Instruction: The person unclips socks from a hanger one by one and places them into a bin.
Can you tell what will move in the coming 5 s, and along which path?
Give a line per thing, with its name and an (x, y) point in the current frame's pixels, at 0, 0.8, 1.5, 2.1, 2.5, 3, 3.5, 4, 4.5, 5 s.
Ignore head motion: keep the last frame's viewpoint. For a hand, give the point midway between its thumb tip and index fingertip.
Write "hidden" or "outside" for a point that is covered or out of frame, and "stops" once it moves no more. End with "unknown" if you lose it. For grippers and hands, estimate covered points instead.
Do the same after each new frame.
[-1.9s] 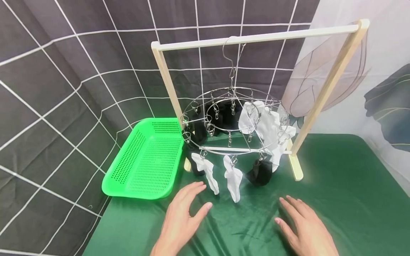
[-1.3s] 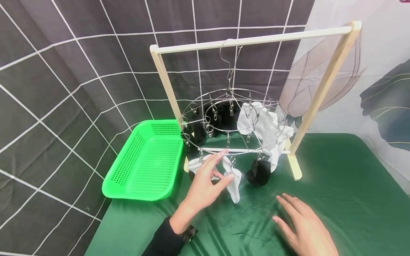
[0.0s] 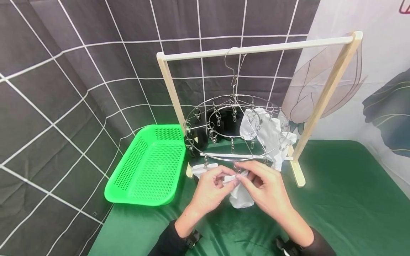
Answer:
white sock: (241, 193) (241, 192) (188, 178) (152, 176) (150, 180) stops
left hand: (240, 180) (240, 181) (174, 166) (139, 166) (134, 163) (226, 160) (226, 160) (215, 158) (212, 155) (230, 175)
right hand: (240, 172) (239, 172) (240, 172) (240, 174) (240, 175) (233, 174) (237, 177) (258, 161) stops

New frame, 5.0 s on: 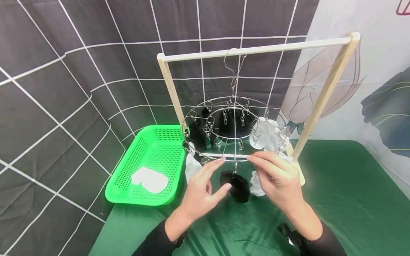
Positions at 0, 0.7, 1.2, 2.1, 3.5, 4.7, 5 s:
black sock: (237, 186) (236, 192) (236, 197) (181, 186) (155, 178) stops
left hand: (230, 174) (237, 178) (239, 181) (175, 169) (212, 158) (210, 155) (207, 154)
right hand: (256, 160) (250, 164) (235, 173) (238, 173) (233, 174) (261, 159) (262, 157)

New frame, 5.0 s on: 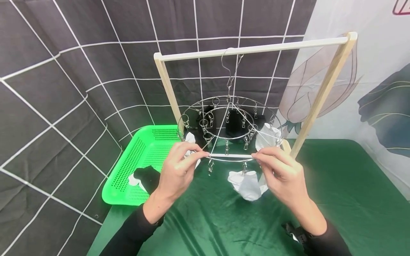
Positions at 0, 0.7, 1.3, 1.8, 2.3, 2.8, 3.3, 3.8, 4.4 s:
white sock: (245, 185) (245, 185) (241, 192) (239, 196) (240, 195) (241, 197) (205, 193) (153, 170) (155, 179)
left hand: (205, 154) (225, 187) (237, 181) (237, 182) (238, 182) (239, 186) (201, 183) (141, 161) (137, 158)
right hand: (261, 157) (256, 159) (253, 161) (254, 162) (239, 170) (241, 172) stops

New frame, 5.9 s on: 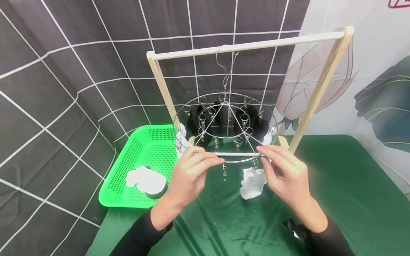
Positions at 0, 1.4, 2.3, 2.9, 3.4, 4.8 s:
white sock: (253, 183) (253, 183) (239, 199) (240, 200) (239, 201) (167, 180)
left hand: (216, 159) (227, 183) (238, 185) (238, 185) (238, 185) (158, 167)
right hand: (264, 154) (251, 164) (251, 163) (254, 163) (241, 173) (240, 175)

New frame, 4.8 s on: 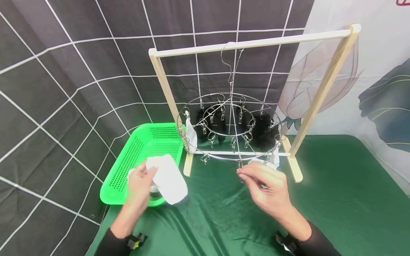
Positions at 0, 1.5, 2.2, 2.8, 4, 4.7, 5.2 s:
white sock: (168, 178) (149, 179) stops
white sock: hidden (249, 181) (249, 181) (249, 181) (241, 192) (243, 196) (242, 196)
left hand: (159, 165) (225, 158) (219, 157) (210, 155) (237, 181) (240, 183) (240, 185)
right hand: (242, 175) (235, 175) (262, 160) (265, 157) (252, 163) (247, 172) (238, 175)

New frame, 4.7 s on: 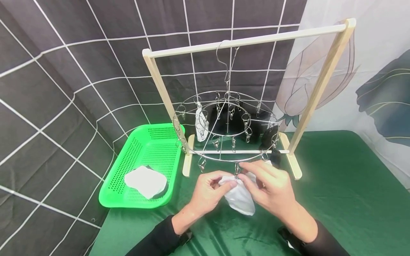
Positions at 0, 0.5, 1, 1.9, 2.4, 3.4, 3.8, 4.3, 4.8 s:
white sock: (240, 196) (238, 197) (213, 194) (147, 180) stops
left hand: (238, 182) (238, 184) (210, 181) (129, 165) (175, 151) (222, 161) (209, 160) (203, 156) (211, 185)
right hand: (244, 171) (235, 175) (238, 173) (239, 174) (236, 173) (246, 171) (265, 152) (263, 157) (259, 159)

